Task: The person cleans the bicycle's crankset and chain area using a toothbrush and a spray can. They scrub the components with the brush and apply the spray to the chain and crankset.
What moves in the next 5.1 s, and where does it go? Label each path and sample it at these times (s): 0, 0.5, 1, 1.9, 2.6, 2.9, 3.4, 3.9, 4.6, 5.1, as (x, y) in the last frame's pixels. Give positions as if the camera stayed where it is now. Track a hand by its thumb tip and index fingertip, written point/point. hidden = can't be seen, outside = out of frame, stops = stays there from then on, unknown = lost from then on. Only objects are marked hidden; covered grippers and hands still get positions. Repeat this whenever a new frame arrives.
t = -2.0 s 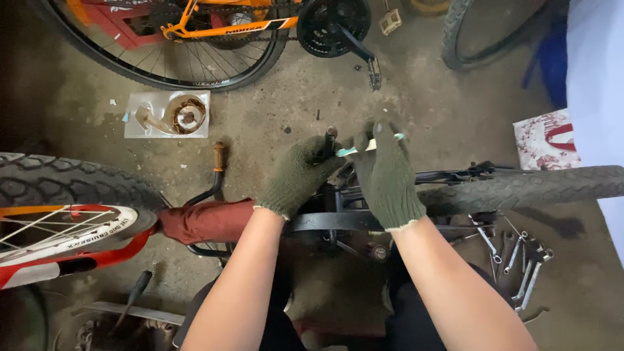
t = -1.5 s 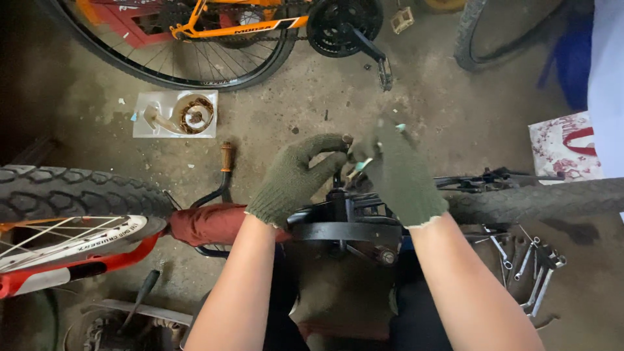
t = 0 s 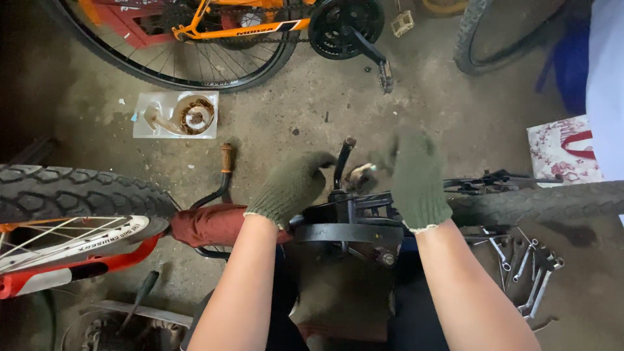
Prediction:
white and teal toothbrush: (369, 168) hidden hidden (360, 180) hidden hidden hidden hidden hidden hidden
left hand: (319, 175)/(331, 162) (335, 172)/(344, 157) (338, 150)/(350, 137) (342, 148)/(343, 134) (346, 154)/(349, 136) (343, 145)/(346, 129) (331, 149)/(343, 130) (341, 142)/(352, 131) stops
right hand: (405, 123)/(398, 150) (387, 131)/(382, 159) (385, 141)/(381, 169) (376, 149)/(376, 177) (375, 152)/(378, 185) (363, 151)/(356, 164) (382, 157)/(371, 167) (350, 167)/(344, 158) (365, 159)/(351, 161) (353, 170)/(340, 167)

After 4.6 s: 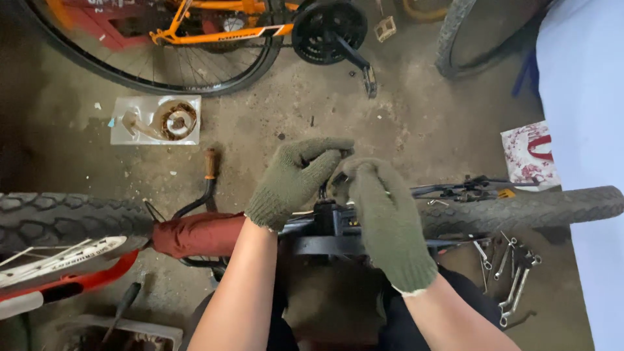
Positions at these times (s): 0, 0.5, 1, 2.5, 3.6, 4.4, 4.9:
left hand: (333, 156)/(349, 144) (335, 154)/(349, 142) (339, 151)/(349, 139) (336, 196)/(348, 160) (309, 193)/(315, 183) (306, 196)/(310, 186) (306, 197)/(310, 188)
right hand: (361, 169)/(347, 171) (348, 180)/(335, 176) (344, 176)/(333, 179) (347, 166)/(331, 154) (362, 161)/(360, 171) (361, 164)/(358, 170) (364, 170)/(360, 166)

